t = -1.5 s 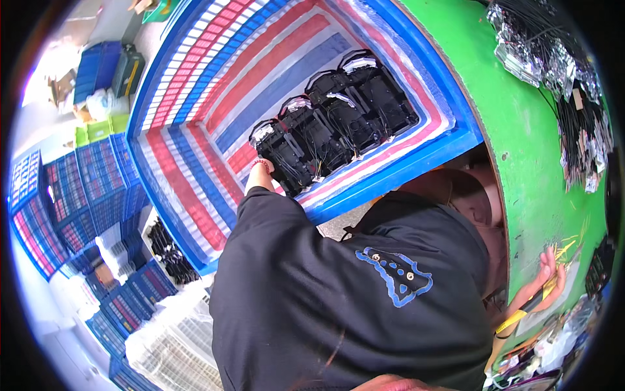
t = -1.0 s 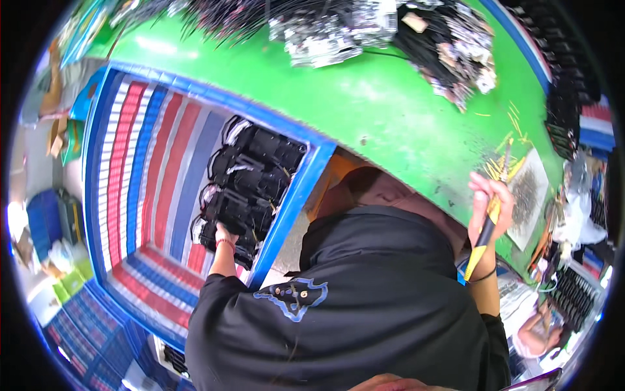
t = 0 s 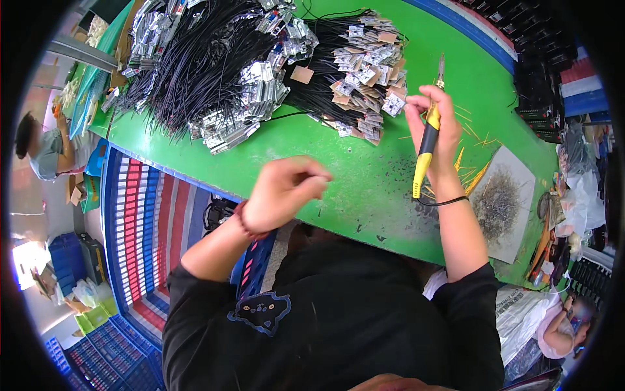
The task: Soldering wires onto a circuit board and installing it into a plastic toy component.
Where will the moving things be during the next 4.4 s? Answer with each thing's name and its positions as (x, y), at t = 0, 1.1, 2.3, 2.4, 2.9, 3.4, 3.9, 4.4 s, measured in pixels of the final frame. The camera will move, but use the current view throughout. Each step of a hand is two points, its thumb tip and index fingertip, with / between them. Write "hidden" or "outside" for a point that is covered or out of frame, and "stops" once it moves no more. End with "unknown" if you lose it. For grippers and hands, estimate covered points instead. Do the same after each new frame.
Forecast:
yellow and black soldering iron: (430, 137) (453, 260) (484, 261) (494, 272) (505, 270) stops
small square circuit board with black cable: (394, 102) (437, 227) stops
short yellow wire: hidden (408, 134) (408, 134) (408, 134) (408, 134) (410, 141) (414, 145) (425, 224)
left hand: (322, 181)/(328, 180) (432, 239)/(428, 226) (413, 133)/(405, 127) (408, 128)/(401, 124) (405, 150)/(406, 144) (404, 136)/(402, 133) (408, 138)/(404, 132) (415, 223)/(424, 219)
right hand: (409, 105)/(420, 88) (425, 236)/(451, 221) (482, 243)/(486, 218) (499, 264)/(496, 233) (503, 250)/(507, 244) (498, 243)/(502, 239) (498, 250)/(504, 244) (498, 251)/(501, 243)

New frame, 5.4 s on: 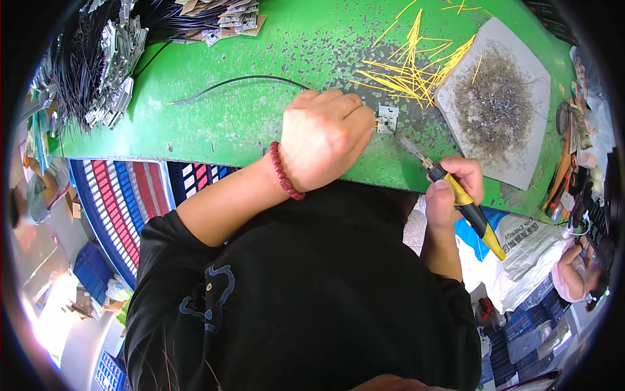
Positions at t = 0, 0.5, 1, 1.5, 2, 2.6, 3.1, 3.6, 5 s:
yellow and black soldering iron: (459, 195) (452, 193) (462, 195) (464, 196) (459, 196) (455, 195) (420, 183) (417, 179) (458, 224)
short yellow wire: (378, 124) (377, 125) (356, 126) stops
short yellow wire: hidden hidden hidden (377, 117) (376, 127) (376, 127) (353, 133) (328, 141) (328, 141)
left hand: (365, 125)/(361, 125) (365, 125)/(362, 123) (371, 111)/(369, 106) (364, 113)/(361, 109) (361, 125)/(363, 123) (363, 125)/(364, 123) (364, 132)/(358, 129) (132, 44)/(125, 55) unknown
right hand: (438, 180)/(445, 164) (429, 182)/(439, 163) (442, 183)/(451, 166) (445, 181)/(453, 167) (440, 186)/(448, 167) (434, 189)/(443, 166) (399, 135)/(397, 123) (393, 130)/(395, 115) (389, 101)/(487, 119)

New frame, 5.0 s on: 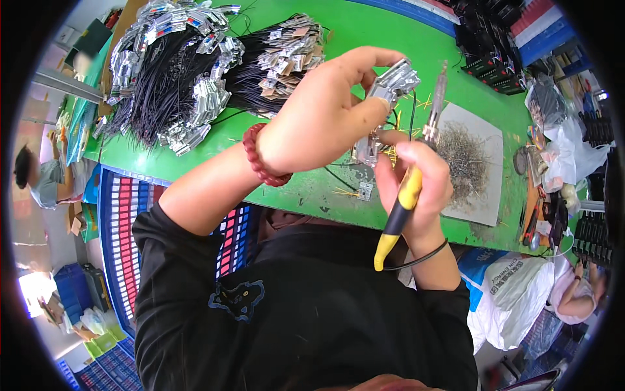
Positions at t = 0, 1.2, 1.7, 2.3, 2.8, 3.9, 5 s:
yellow and black soldering iron: (408, 194) (396, 216) (399, 224) (408, 202) (415, 207) (406, 209) (483, 229)
long silver circuit board with black wires: (387, 103) (248, 141) (246, 142) (246, 139) (248, 137) (252, 140) (261, 138)
left hand: (375, 108)/(391, 65) (335, 162)/(343, 158) (357, 182)/(354, 179) (371, 181)/(374, 171) (363, 188)/(360, 183) (365, 192)/(364, 190) (358, 189)/(360, 186)
right hand: (377, 155)/(397, 144) (377, 194)/(379, 184) (373, 208)/(382, 192) (382, 184)/(397, 168) (386, 190)/(409, 169) (376, 191)/(395, 168) (474, 205)/(477, 201)

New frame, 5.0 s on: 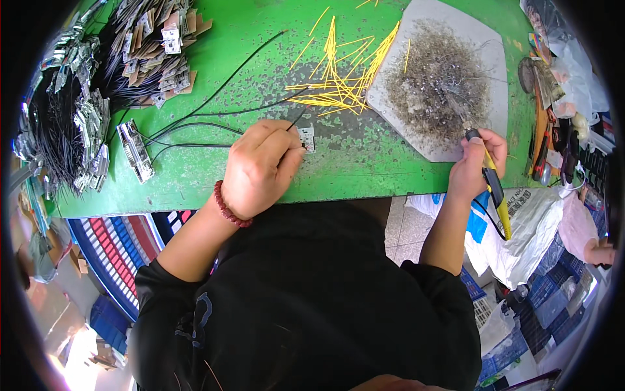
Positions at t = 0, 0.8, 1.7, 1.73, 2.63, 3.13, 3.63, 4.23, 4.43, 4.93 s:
yellow and black soldering iron: (489, 173) (416, 194) (416, 191) (416, 191) (413, 192) (394, 144) (379, 147) (361, 174) (369, 177) (368, 174)
left hand: (295, 148)/(295, 145) (302, 141)/(299, 136) (304, 140)/(298, 139) (303, 139)/(298, 139) (303, 134)/(295, 135) (304, 136)/(295, 137) (303, 138)/(296, 137) (307, 139)/(303, 131) (306, 141)/(300, 134) (307, 142)/(300, 136)
right hand: (475, 137)/(479, 132) (384, 181)/(396, 166) (385, 176)/(395, 163) (385, 176)/(395, 163) (381, 178)/(394, 161) (354, 112)/(359, 84) (345, 111)/(349, 82) (331, 138)/(332, 118) (335, 143)/(342, 120) (336, 138)/(335, 112)

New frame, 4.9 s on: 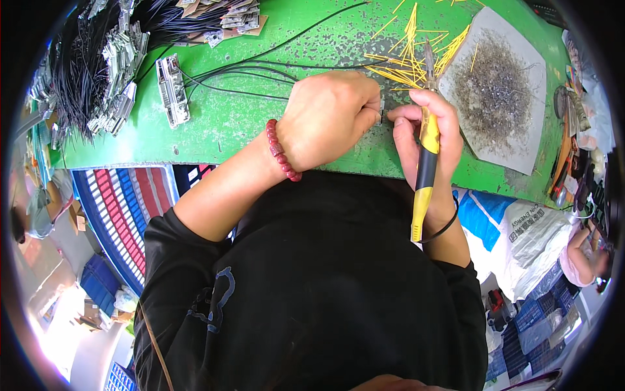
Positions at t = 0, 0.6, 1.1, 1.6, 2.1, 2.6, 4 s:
yellow and black soldering iron: (428, 156) (430, 157) (451, 169) (465, 185) (465, 183) (439, 159) (433, 165)
right hand: (399, 116)/(410, 90) (399, 115)/(412, 91) (429, 129)/(433, 95) (448, 164)/(447, 145) (447, 160)/(449, 141) (405, 114)/(412, 91) (408, 117)/(415, 93)

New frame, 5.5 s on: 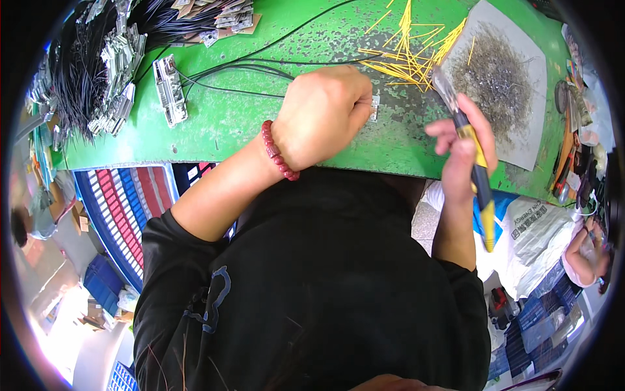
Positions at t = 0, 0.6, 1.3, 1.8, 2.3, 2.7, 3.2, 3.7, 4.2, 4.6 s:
yellow and black soldering iron: (475, 164) (524, 180) (488, 188) (458, 180) (456, 176) (461, 175) (463, 175) (459, 174) (456, 172) (464, 178)
right hand: (466, 139)/(457, 98) (517, 145)/(523, 144) (471, 162)/(477, 153) (431, 156)/(440, 148) (428, 154)/(437, 145) (434, 156)/(441, 145) (438, 153)/(446, 145) (432, 151)/(440, 143) (428, 152)/(437, 142) (443, 155)/(450, 143)

